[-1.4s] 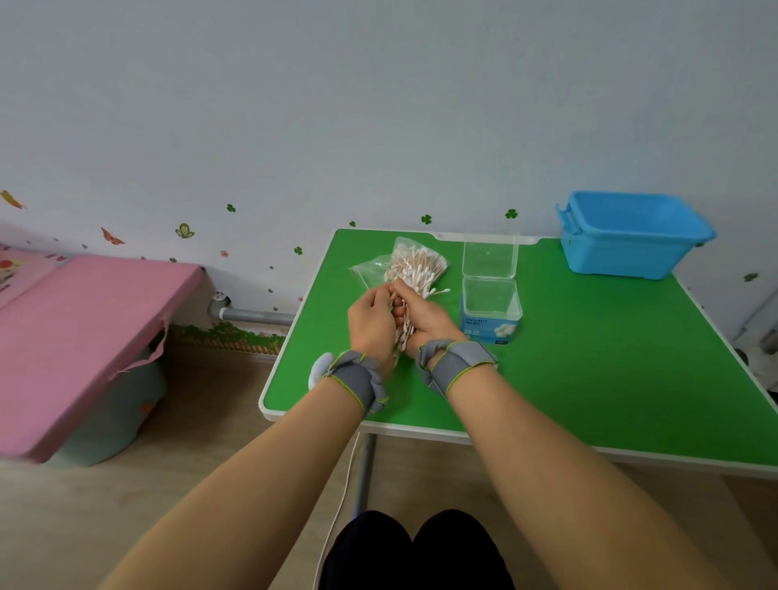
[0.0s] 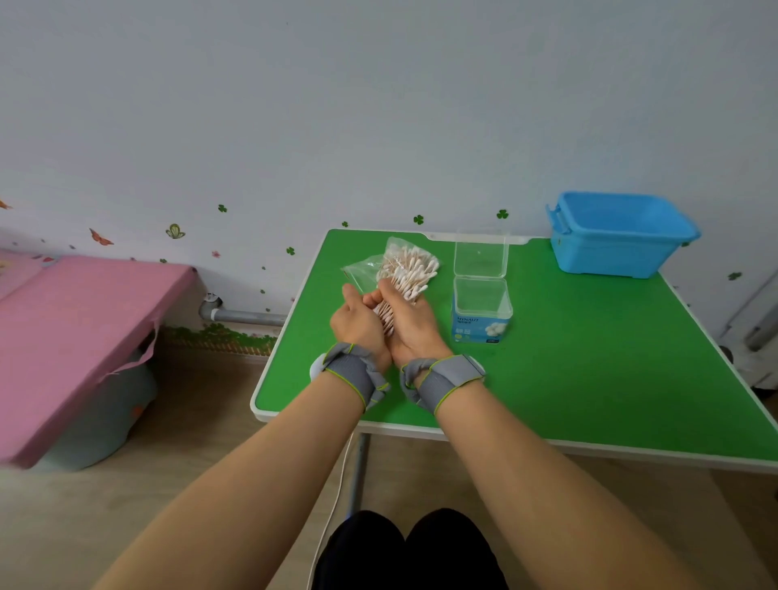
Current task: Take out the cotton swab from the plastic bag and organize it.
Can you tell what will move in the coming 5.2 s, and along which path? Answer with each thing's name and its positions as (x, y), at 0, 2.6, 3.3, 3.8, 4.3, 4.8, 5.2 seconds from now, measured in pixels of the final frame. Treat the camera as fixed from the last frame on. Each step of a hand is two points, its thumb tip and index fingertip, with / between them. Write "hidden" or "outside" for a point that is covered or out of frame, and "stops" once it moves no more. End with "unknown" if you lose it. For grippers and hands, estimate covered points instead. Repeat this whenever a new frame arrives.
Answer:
bunch of cotton swabs: (393, 309) (398, 298) (403, 299) (400, 298) (402, 301) (408, 303) (413, 306)
left hand: (347, 285)/(377, 303) (404, 286)/(413, 279) (363, 324)/(371, 325) (387, 325)/(386, 323) (390, 337)/(385, 323) (391, 336)/(397, 280) (396, 330)/(408, 275)
right hand: (377, 284)/(374, 298) (393, 294)/(389, 303) (378, 295)/(384, 304) (376, 303)/(386, 304) (373, 311)/(387, 287) (382, 309)/(390, 302) (400, 298)/(389, 309)

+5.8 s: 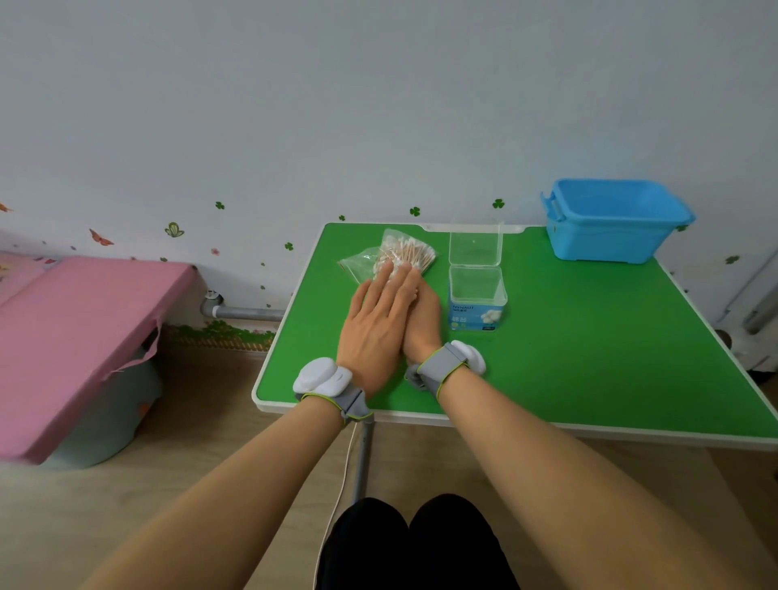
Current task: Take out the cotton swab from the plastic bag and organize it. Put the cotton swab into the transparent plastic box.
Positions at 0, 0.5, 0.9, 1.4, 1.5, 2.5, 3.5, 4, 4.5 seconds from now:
bunch of cotton swabs: (406, 294) (402, 293) (401, 294) (396, 292) (394, 288) (444, 254) (543, 265) (534, 261) (526, 257)
left hand: (397, 317)/(409, 273) (398, 333)/(373, 277) (392, 326)/(367, 290) (361, 287)/(379, 303) (360, 276)/(386, 289) (418, 249)/(435, 263) (478, 303)/(474, 300) (473, 307)/(468, 308) (468, 304)/(469, 300)
right hand: (410, 283)/(395, 290) (375, 297)/(386, 292) (378, 298)/(393, 285) (368, 277)/(382, 269) (365, 272)/(384, 268) (409, 248)/(424, 243) (526, 257)/(526, 264) (511, 255)/(518, 272) (498, 249)/(505, 266)

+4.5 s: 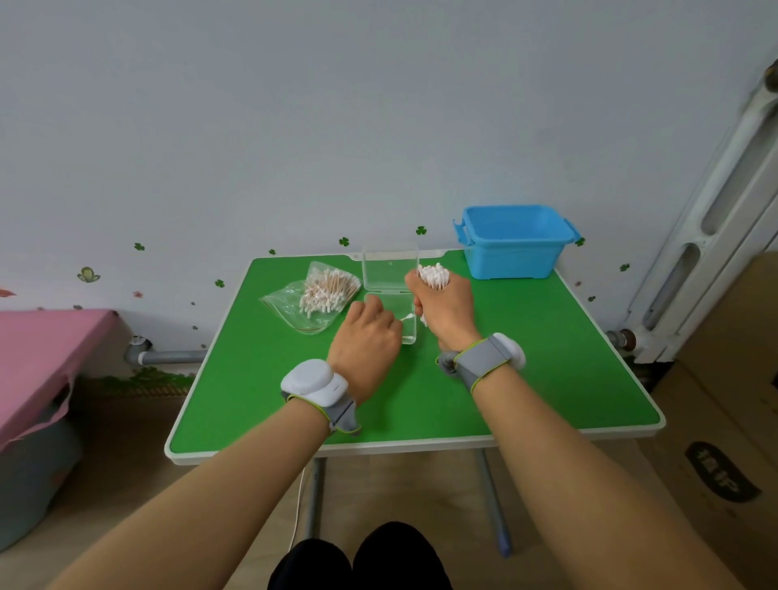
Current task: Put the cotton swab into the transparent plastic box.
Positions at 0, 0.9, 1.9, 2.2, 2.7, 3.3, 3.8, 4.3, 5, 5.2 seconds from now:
bunch of cotton swabs: (433, 282) (429, 277) (425, 273) (426, 272) (426, 272) (424, 271) (420, 272) (419, 274) (416, 281) (414, 280)
clear plastic box with hinged lid and blue label: (394, 316) (380, 306) (379, 302) (379, 302) (382, 301) (381, 303) (376, 305) (375, 307) (382, 335) (384, 340)
left hand: (384, 331)/(388, 326) (405, 336)/(403, 303) (406, 334)/(402, 321) (404, 335)/(396, 314) (402, 336)/(394, 326) (392, 322)/(393, 310) (395, 327)/(390, 305) (390, 334)/(388, 322) (404, 356)/(392, 336) (406, 347)/(401, 334)

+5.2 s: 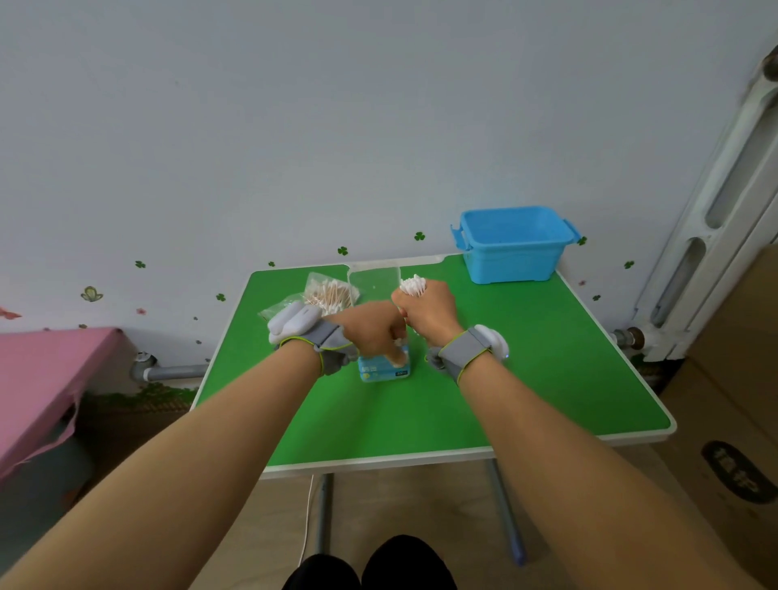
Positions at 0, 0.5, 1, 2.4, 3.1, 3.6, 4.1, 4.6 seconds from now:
bunch of cotton swabs: (412, 288) (416, 289) (428, 288) (403, 288) (383, 290) (377, 295) (370, 300) (369, 301)
single cotton swab: hidden (390, 330) (380, 322) (382, 323) (356, 314) hidden hidden hidden
left hand: (407, 357)/(402, 344) (397, 339)/(403, 330) (385, 320)/(385, 300) (391, 317)/(388, 313) (359, 313)/(358, 298) (346, 315)/(347, 311) (346, 319)/(348, 313) (341, 321)/(345, 314)
right hand: (399, 296)/(401, 307) (401, 294)/(402, 306) (405, 289)/(413, 296) (380, 292)/(395, 310) (359, 284)/(367, 302) (353, 299)/(368, 312) (348, 314)/(359, 314) (339, 310)/(363, 315)

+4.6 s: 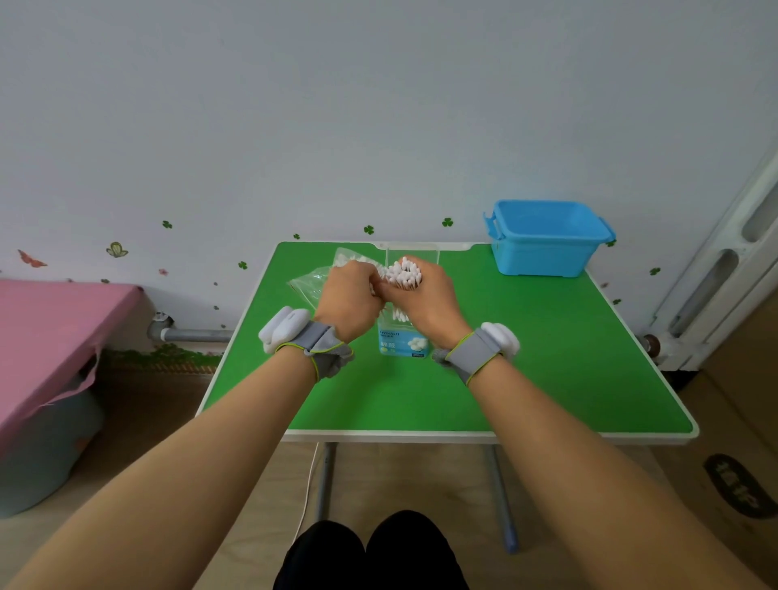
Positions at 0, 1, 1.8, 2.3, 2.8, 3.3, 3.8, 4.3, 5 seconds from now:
bunch of cotton swabs: (404, 279) (405, 299) (402, 303) (400, 298) (404, 296) (406, 300) (403, 307) (406, 307) (415, 314)
left hand: (374, 296)/(377, 290) (383, 307)/(388, 304) (409, 344)/(384, 302) (405, 337)/(384, 301) (431, 333)/(392, 294) (412, 319)/(384, 292) (416, 321)/(385, 281) (396, 305)/(392, 291) (388, 308)/(416, 294)
right hand: (373, 285)/(397, 292) (390, 309)/(389, 283) (389, 322)/(385, 301) (384, 314)/(389, 296) (390, 297)/(393, 292) (390, 294)/(390, 289) (386, 285)/(384, 285) (399, 237)/(388, 278) (404, 233)/(388, 278)

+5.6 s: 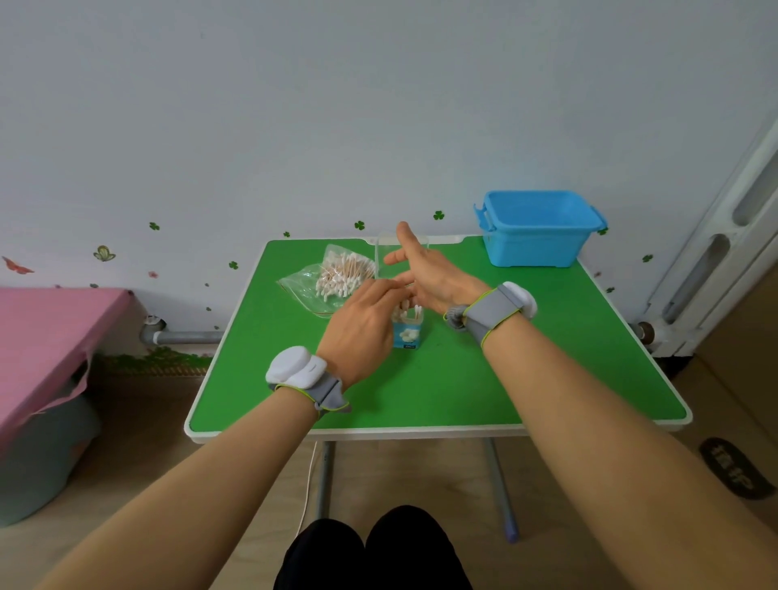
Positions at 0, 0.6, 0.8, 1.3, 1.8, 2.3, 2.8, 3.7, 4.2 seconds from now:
bunch of cotton swabs: (408, 311) (412, 311) (408, 308) (397, 309) (391, 309) (392, 309) (396, 310) (404, 307) (408, 305)
clear plastic box with hinged lid and blue label: (405, 322) (405, 322) (405, 322) (401, 319) (396, 312) (393, 300) (397, 301) (398, 287) (400, 291)
left hand: (377, 317)/(404, 288) (402, 338)/(400, 285) (407, 329)/(394, 277) (411, 336)/(368, 268) (404, 333)/(365, 267) (395, 323)/(357, 248) (383, 324)/(370, 245) (407, 334)/(406, 295) (407, 337)/(395, 301)
right hand: (397, 225)/(382, 265) (395, 227)/(378, 267) (395, 227)/(378, 267) (369, 241)/(370, 266) (359, 245)/(361, 273) (398, 244)/(394, 275) (400, 266)/(398, 262) (401, 262)/(387, 256) (398, 265)/(383, 263)

